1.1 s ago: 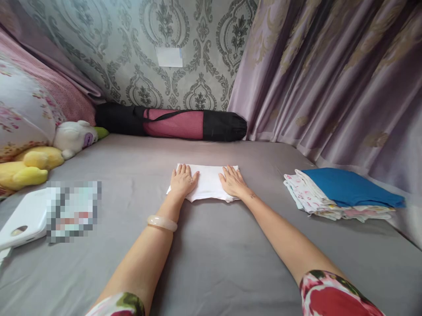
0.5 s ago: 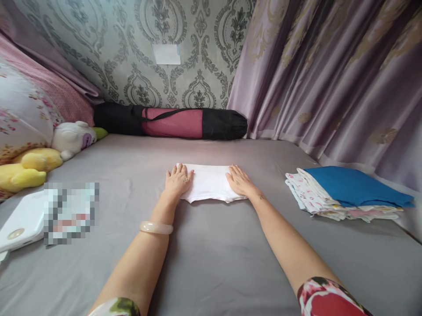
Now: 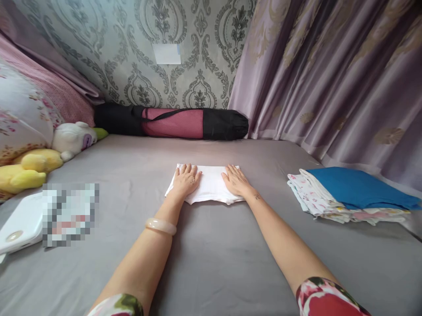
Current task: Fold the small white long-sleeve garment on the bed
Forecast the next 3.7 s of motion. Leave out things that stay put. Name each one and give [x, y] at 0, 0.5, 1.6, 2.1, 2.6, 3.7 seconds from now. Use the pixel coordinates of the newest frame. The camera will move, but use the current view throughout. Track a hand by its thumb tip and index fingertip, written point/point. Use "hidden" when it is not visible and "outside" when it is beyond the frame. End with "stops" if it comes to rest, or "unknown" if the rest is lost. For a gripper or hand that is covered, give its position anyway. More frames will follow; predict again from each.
left hand: [201, 173]/[197, 168] [201, 170]/[196, 164] [203, 174]/[202, 171] [188, 171]/[192, 166] [184, 167]/[188, 162] [168, 166]/[169, 160]
right hand: [223, 174]/[226, 167] [225, 171]/[229, 164] [218, 177]/[220, 170] [207, 177]/[211, 170] [202, 176]/[207, 169] [187, 179]/[192, 170]

